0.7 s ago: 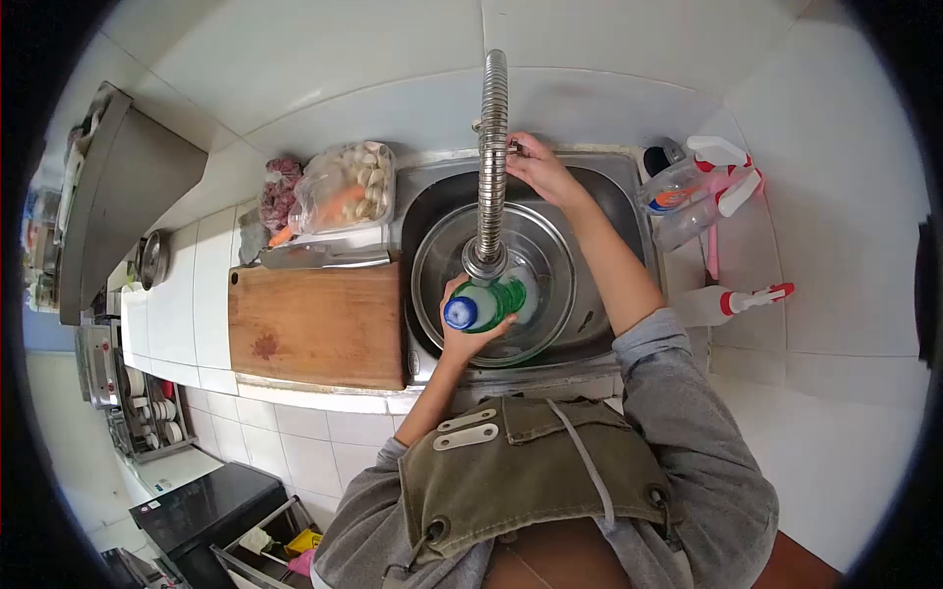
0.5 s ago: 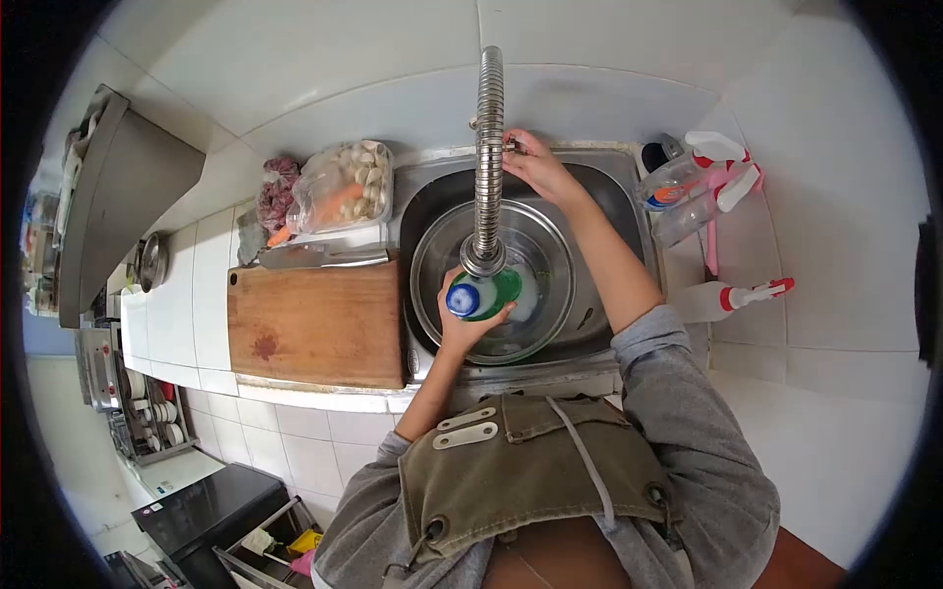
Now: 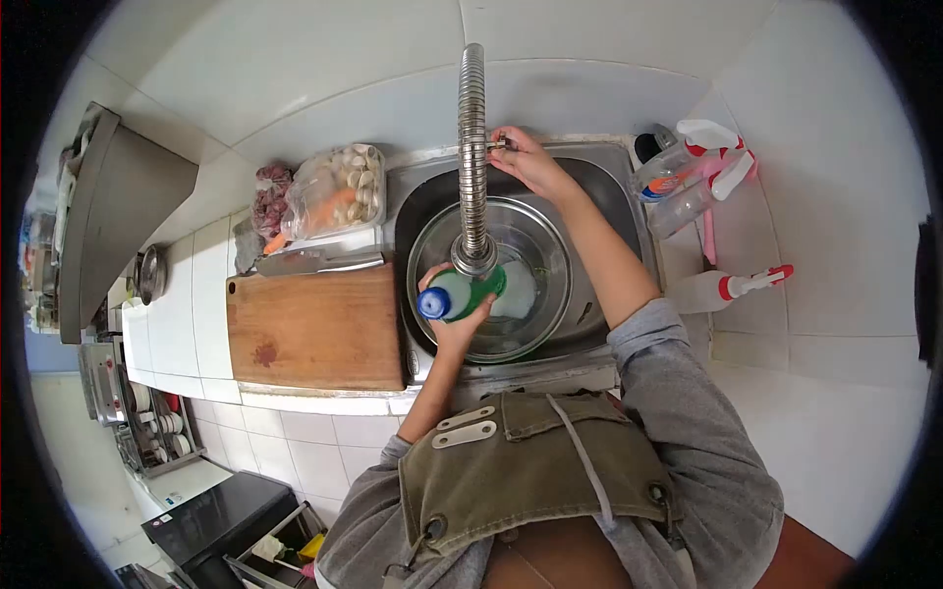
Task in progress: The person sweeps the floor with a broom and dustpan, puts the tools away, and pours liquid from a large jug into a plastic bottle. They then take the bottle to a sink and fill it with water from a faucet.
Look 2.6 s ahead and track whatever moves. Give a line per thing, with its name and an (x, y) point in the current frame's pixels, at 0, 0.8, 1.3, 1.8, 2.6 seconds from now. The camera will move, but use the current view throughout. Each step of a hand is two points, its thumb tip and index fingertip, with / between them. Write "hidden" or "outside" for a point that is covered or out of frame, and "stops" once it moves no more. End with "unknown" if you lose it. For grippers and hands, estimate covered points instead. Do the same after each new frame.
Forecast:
green plastic bottle with blue cap: (461, 293) (485, 290) (429, 277) (417, 271) (442, 280)
left hand: (491, 298)/(443, 267) (514, 299)/(488, 265) (465, 285)/(418, 255) (450, 273)/(398, 250) (473, 287)/(425, 263)
right hand: (493, 152)/(489, 138) (492, 149)/(488, 138) (482, 220)/(488, 203) (465, 272)/(473, 283) (492, 152)/(496, 134)

